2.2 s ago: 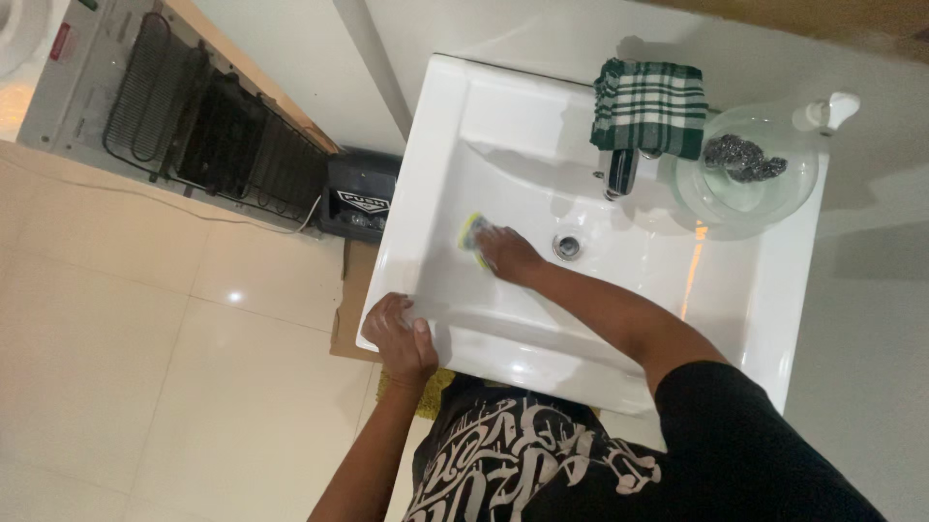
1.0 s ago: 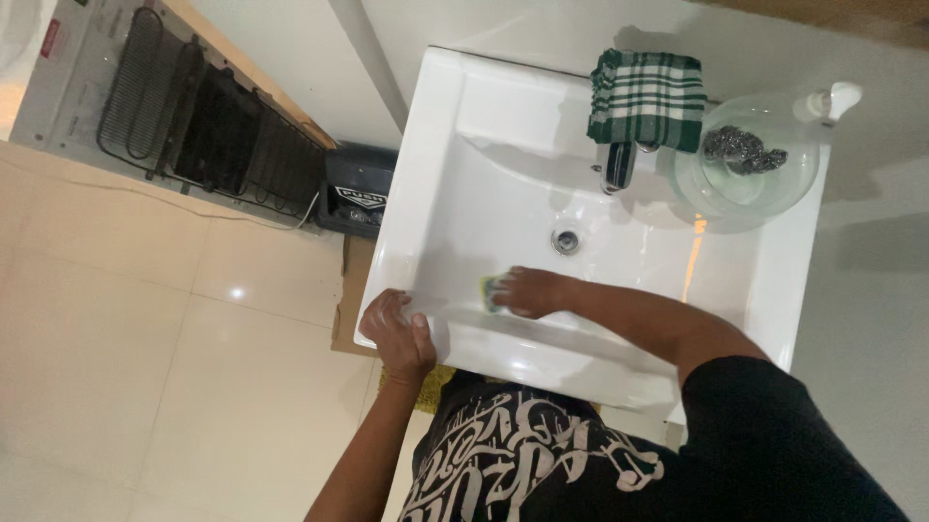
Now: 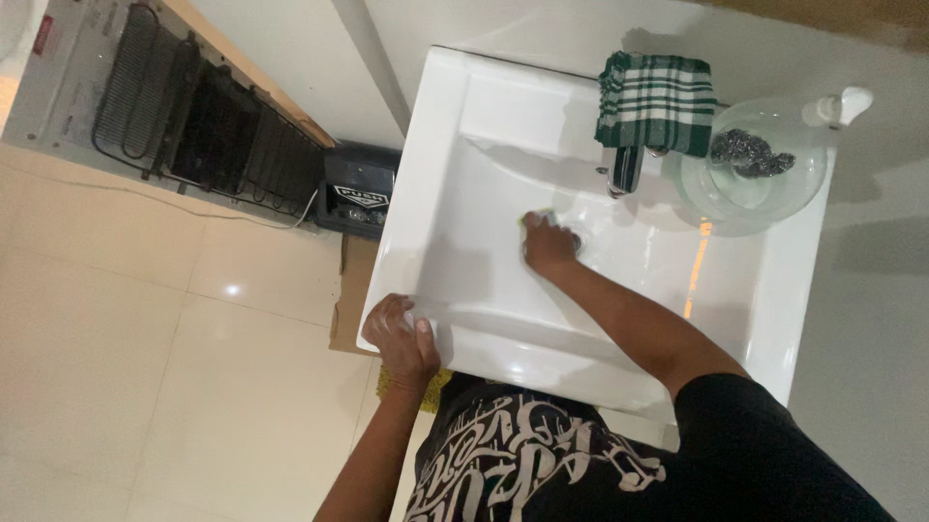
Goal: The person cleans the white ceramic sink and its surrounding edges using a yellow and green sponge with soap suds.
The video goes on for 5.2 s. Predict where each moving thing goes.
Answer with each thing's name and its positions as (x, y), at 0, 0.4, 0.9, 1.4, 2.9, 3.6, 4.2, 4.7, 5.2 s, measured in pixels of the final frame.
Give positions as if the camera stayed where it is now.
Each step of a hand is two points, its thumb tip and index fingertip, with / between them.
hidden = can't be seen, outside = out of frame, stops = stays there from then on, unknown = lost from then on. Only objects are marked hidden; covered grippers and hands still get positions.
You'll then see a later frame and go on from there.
yellow and green sponge: (533, 226) (509, 188) (555, 209) (624, 239) (485, 300) (473, 219) (534, 202) (446, 195) (482, 200)
right hand: (533, 242)/(533, 226) (519, 211)/(511, 194) (556, 213)/(564, 195) (623, 259)/(626, 237) (496, 318)/(480, 302) (481, 240)/(478, 221) (530, 221)/(537, 199) (451, 205)/(455, 187) (485, 216)/(486, 202)

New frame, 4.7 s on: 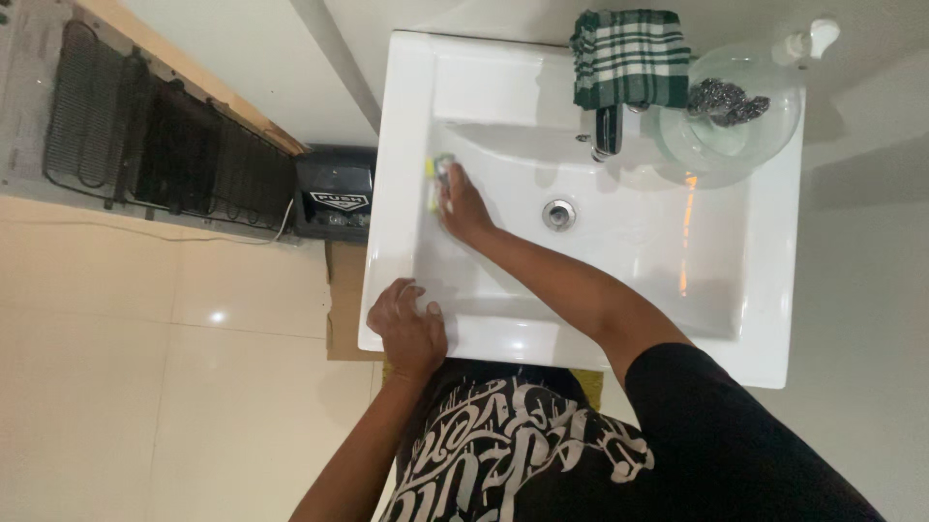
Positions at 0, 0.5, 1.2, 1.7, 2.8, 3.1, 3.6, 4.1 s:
yellow and green sponge: (438, 180) (473, 182) (472, 298) (477, 295) (487, 301) (571, 303) (564, 302) (528, 309)
left hand: (433, 308)/(419, 288) (430, 304)/(412, 288) (431, 305)/(409, 287) (431, 308)/(407, 288) (432, 310)/(407, 292) (431, 311)/(408, 293) (432, 312)/(405, 293) (421, 318)/(400, 302)
right hand: (444, 190)/(447, 171) (479, 198)/(478, 184) (482, 296)/(465, 287) (479, 301)/(473, 293) (490, 302)/(484, 297) (576, 314)/(559, 300) (567, 309)/(559, 298) (530, 312)/(524, 299)

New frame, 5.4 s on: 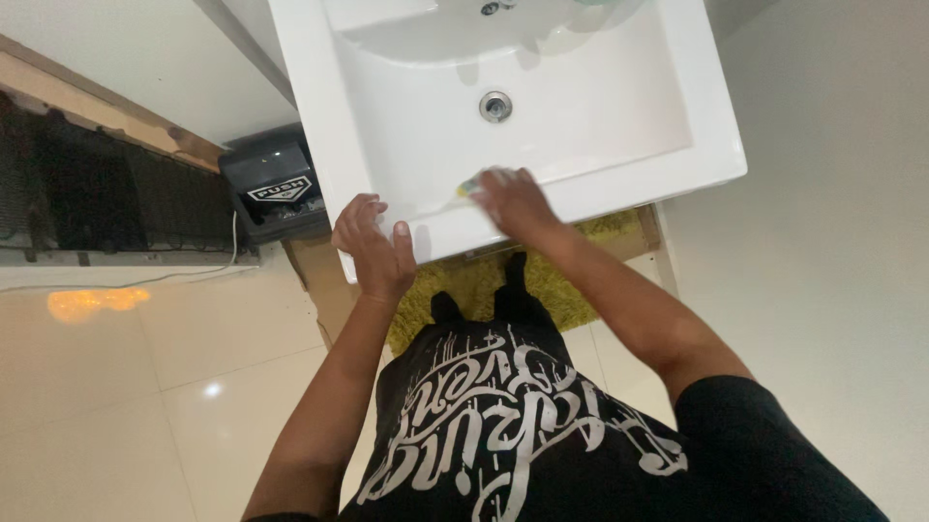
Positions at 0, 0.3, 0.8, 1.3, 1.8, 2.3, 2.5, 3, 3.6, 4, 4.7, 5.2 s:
yellow and green sponge: (473, 187) (517, 181) (448, 214) (510, 199) (416, 232) (440, 230) (491, 193) (516, 181) (544, 171) (504, 206) (502, 197) (401, 220)
left hand: (402, 225)/(381, 204) (395, 225)/(368, 199) (385, 222)/(364, 199) (373, 219)/(357, 204) (334, 232)/(324, 222) stops
right hand: (472, 195)/(476, 190) (518, 189)/(519, 180) (447, 241)/(459, 222) (508, 219)/(512, 196) (419, 253)/(411, 238) (440, 250)/(438, 232) (492, 199)/(499, 190) (515, 187)/(525, 181) (544, 174)/(551, 167) (505, 221)/(505, 205) (504, 204)/(506, 195) (407, 228)/(411, 215)

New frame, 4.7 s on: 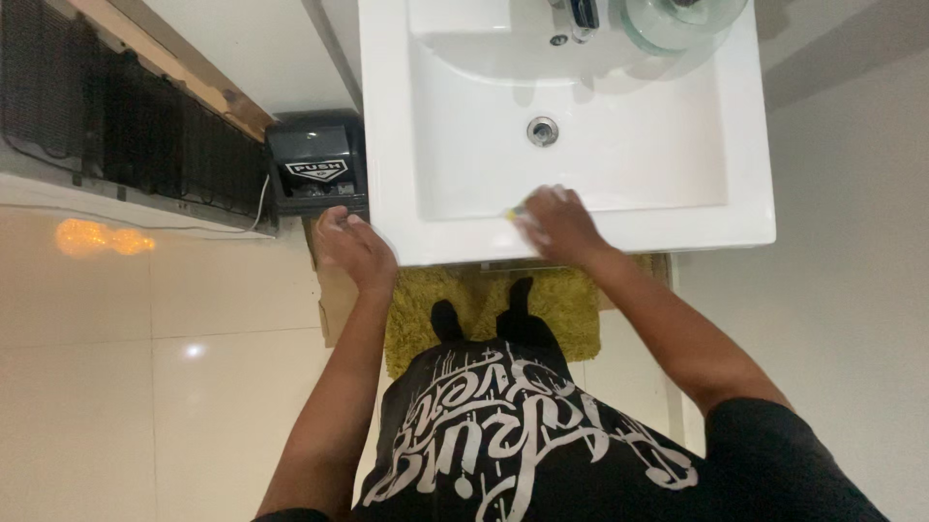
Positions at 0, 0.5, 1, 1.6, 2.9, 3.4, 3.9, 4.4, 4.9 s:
yellow and green sponge: (518, 216) (419, 220) (391, 212) (388, 166) (389, 63) (373, 96) (378, 51) (392, 22) outside
left hand: (352, 216)/(345, 210) (352, 216)/(345, 211) (353, 212)/(360, 209) (343, 218)/(356, 203) (394, 212)/(379, 171) (401, 145)/(375, 106) (408, 82)/(388, 41) (417, 57)/(401, 23) (414, 24)/outside
right hand: (519, 223)/(522, 215) (425, 228)/(430, 217) (393, 232)/(392, 215) (391, 186)/(394, 167) (396, 98)/(383, 57) (438, 149)/(417, 113) (598, 166)/(605, 157) (612, 167)/(618, 170) (610, 173)/(617, 172)

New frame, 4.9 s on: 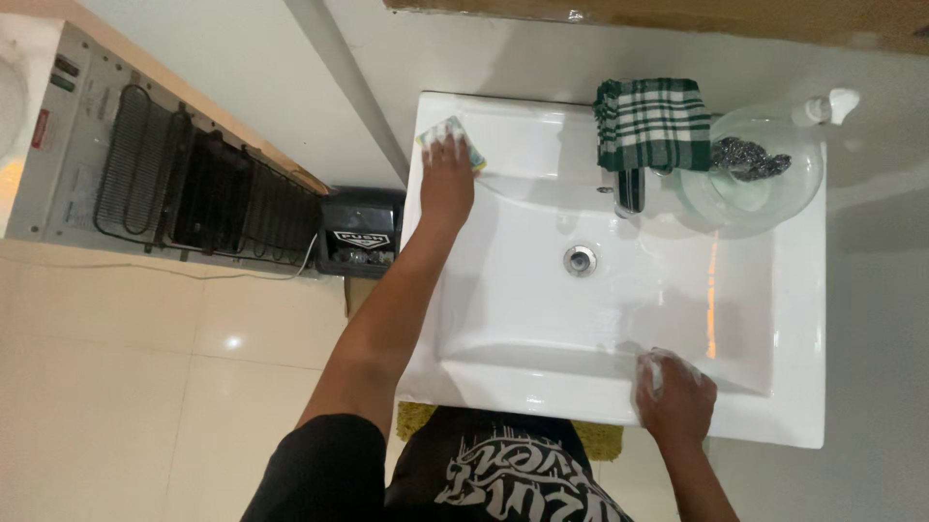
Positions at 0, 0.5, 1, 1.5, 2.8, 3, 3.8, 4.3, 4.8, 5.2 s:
yellow and green sponge: (449, 145) (462, 138) (458, 123) (474, 134) (513, 159) (519, 139) (570, 150) (561, 154) (573, 162) (556, 147)
left hand: (476, 176)/(457, 138) (479, 163)/(466, 131) (476, 151)/(466, 120) (484, 160)/(482, 129) (523, 184)/(522, 154) (535, 166)/(527, 136) (574, 179)/(584, 162) (568, 183)/(573, 161) (562, 186)/(586, 171) (592, 138)/(600, 122)

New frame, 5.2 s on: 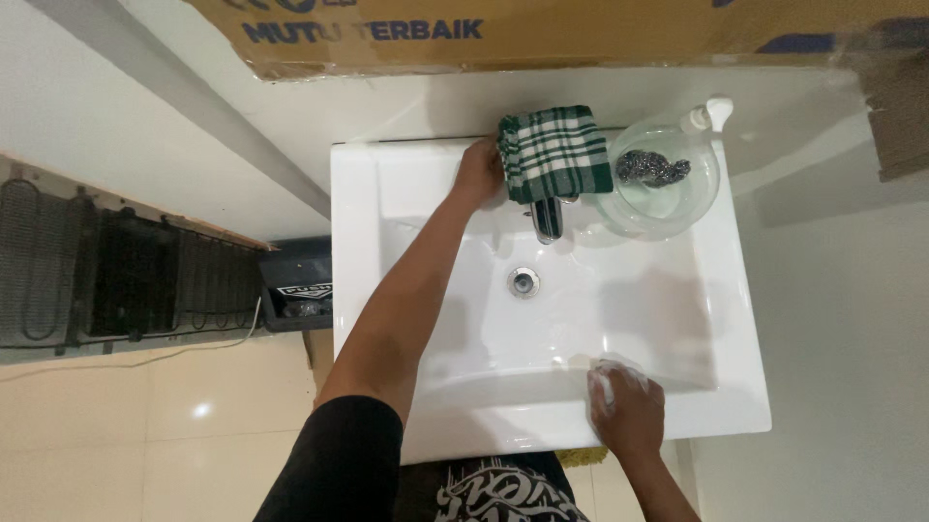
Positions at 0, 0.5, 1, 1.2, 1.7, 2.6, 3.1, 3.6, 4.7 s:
yellow and green sponge: (473, 173) (449, 159) (445, 169) (484, 162) (399, 172) (494, 180) (481, 191) (365, 167) (469, 186)
left hand: (506, 158)/(511, 142) (448, 185)/(459, 165) (458, 200)/(459, 176) (491, 193)/(489, 162) (436, 199)/(413, 170) (520, 227)/(512, 193) (500, 232)/(486, 194) (426, 191)/(379, 170) (495, 227)/(472, 188)

